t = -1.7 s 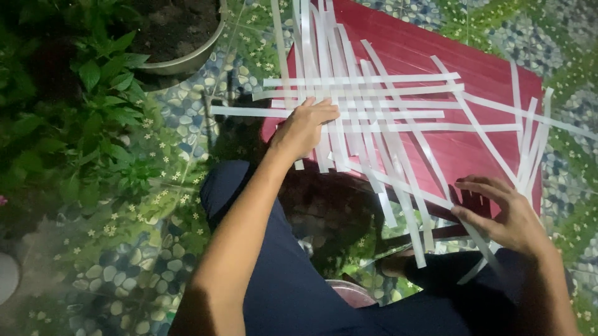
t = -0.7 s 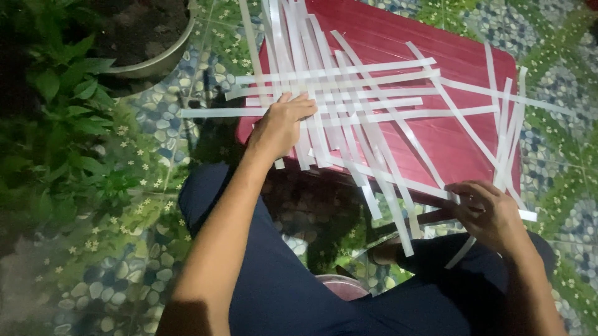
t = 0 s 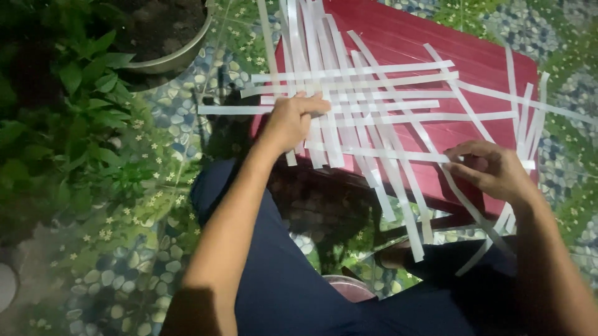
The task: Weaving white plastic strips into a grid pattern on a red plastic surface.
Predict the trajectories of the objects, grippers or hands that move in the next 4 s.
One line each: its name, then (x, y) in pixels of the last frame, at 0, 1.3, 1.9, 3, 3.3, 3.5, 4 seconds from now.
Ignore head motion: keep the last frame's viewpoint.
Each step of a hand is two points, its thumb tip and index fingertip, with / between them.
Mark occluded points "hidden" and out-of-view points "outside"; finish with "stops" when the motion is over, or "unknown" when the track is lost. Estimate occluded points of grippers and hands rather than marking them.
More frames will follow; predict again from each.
white plastic strip: (420, 157) (421, 154) (417, 149) (415, 141) (413, 139) (415, 135) (409, 136)
left hand: (305, 115)/(330, 109) (260, 93)/(296, 63) (252, 123)/(272, 73) (263, 113)/(293, 73) stops
right hand: (451, 170)/(447, 157) (451, 168)/(446, 154) (446, 163)/(440, 149) (442, 154)/(437, 140) (438, 150)/(436, 138) (440, 144)/(435, 132) (437, 143)/(430, 135)

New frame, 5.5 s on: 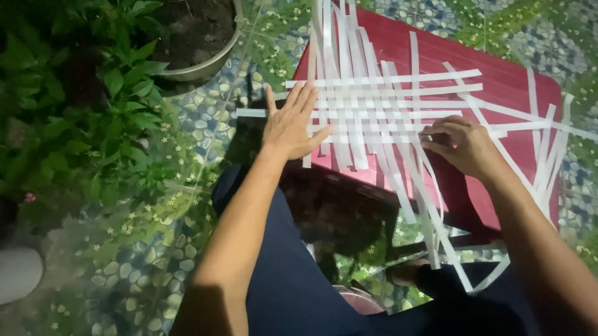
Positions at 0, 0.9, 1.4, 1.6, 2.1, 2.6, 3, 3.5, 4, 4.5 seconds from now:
white plastic strip: (411, 139) (436, 133) (436, 125) (430, 125) stops
woven grid of white strips: (361, 108) (374, 109) (375, 103) (372, 103) (367, 101) (369, 109) (365, 106) (361, 105) stops
left hand: (335, 126)/(316, 87) (341, 111)/(328, 83) (344, 115)/(331, 85) (343, 113)/(331, 82) (340, 110)/(329, 80) (341, 109)/(332, 80) (338, 108)/(329, 81) (339, 104)/(328, 80) (339, 99)/(329, 82) (333, 103)/(328, 82)
right hand: (424, 145)/(421, 134) (426, 148)/(436, 84) (431, 123)/(427, 71) (415, 116)/(416, 76) (396, 92)/(412, 61) (403, 101)/(417, 77) (388, 102)/(400, 79) (372, 113)/(388, 80) (378, 98)/(391, 76) (378, 97)/(391, 80)

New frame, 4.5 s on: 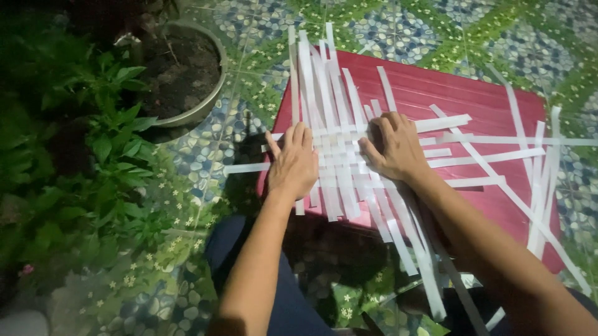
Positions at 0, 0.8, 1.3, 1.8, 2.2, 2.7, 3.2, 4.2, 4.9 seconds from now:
white plastic strip: (407, 185) (409, 177) (408, 176) (409, 175) (409, 174) (409, 173) (411, 177) (477, 245) (480, 238)
woven grid of white strips: (342, 155) (342, 152) (342, 152) (341, 151) (342, 152) (342, 151) (356, 150) stops
left hand: (316, 153)/(309, 132) (315, 152)/(310, 131) (317, 147)/(310, 132) (315, 146)/(310, 131) (315, 147)/(310, 132) (315, 151)/(311, 133) (315, 149)/(313, 137) (330, 154)/(321, 133) (361, 202)/(373, 187)
right hand: (361, 143)/(372, 124) (372, 187)/(365, 137) (368, 180)/(366, 133) (375, 185)/(366, 134) (376, 182)/(365, 134) (376, 180)/(367, 132) (436, 189)/(430, 172) (538, 282)/(533, 261) (554, 273)/(552, 256)

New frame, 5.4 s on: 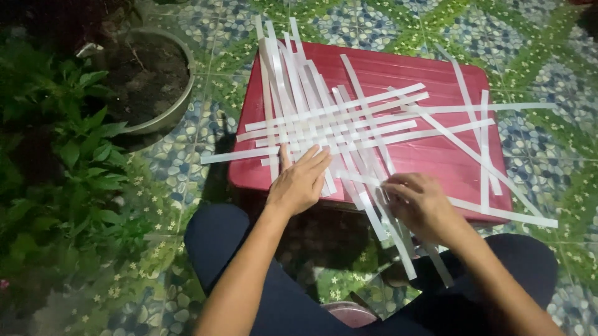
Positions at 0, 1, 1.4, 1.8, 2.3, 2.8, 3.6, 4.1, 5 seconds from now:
white plastic strip: (443, 200) (440, 197) (441, 196) (440, 200) (436, 192) (434, 192) (423, 187) (430, 193) (423, 176)
left hand: (322, 174)/(332, 159) (320, 177)/(332, 161) (320, 176)/(332, 159) (320, 177)/(331, 161) (333, 190)/(330, 152) (336, 201)/(329, 162) stops
right hand: (393, 204)/(382, 191) (446, 205)/(441, 194) (448, 205)/(440, 191) (438, 209)/(435, 194) (431, 199)/(427, 189) (340, 200)/(337, 182) (336, 196)/(336, 191) (401, 201)/(389, 194) (398, 193)/(390, 186)

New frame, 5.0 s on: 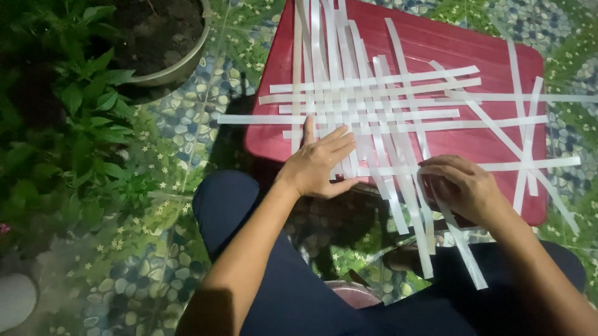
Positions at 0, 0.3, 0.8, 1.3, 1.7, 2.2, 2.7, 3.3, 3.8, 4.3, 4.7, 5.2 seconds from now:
white plastic strip: (463, 168) (464, 170) (459, 171) (455, 168) (457, 179) (460, 179) (454, 171) (451, 168) (451, 170) (457, 201) (463, 210) (467, 225)
left hand: (358, 182)/(355, 147) (355, 184)/(356, 149) (347, 177)/(356, 149) (344, 177)/(357, 149) (343, 177)/(355, 150) (358, 183)/(356, 151) (350, 186)/(355, 152) (346, 185)/(356, 151) (346, 184)/(355, 150) (345, 189)/(363, 135) (351, 195)/(364, 148) (353, 182)/(355, 151)
right hand: (430, 182)/(423, 174) (407, 182)/(396, 172) (360, 187)/(358, 181) (362, 186)/(363, 184) (360, 185)/(358, 179) (367, 184)/(363, 179) (363, 189)/(362, 187) (367, 187)/(363, 186) (362, 182)/(361, 183) (369, 172)/(369, 168) (372, 171)/(373, 166) (365, 169)/(372, 164)

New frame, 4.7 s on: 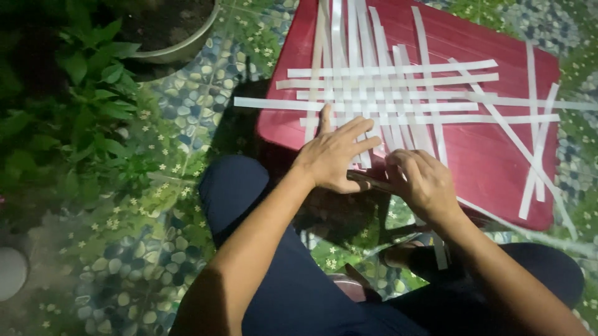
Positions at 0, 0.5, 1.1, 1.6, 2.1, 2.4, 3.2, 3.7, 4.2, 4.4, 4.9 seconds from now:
white plastic strip: (480, 211) (482, 226) (482, 222) (482, 222) (480, 234) (473, 234) (499, 213) (496, 199) (486, 189) (484, 188) (480, 186)
left hand: (363, 188)/(381, 142) (366, 175)/(370, 144) (378, 177)/(366, 151) (375, 171)/(372, 143) (376, 168)/(375, 147) (375, 178)/(373, 148) (377, 182)/(371, 153) (371, 154)/(363, 166) (368, 151)/(368, 160) (364, 150)/(372, 151) (372, 146)/(372, 149)
right hand: (388, 165)/(390, 160) (380, 163)/(388, 158) (490, 217)/(496, 192) (476, 211)/(482, 194) (469, 226)/(468, 206) (455, 242)/(462, 231) (479, 218)/(475, 200) (473, 204)/(466, 189) (461, 193)/(460, 184) (461, 192)/(462, 180) (386, 173)/(381, 157)

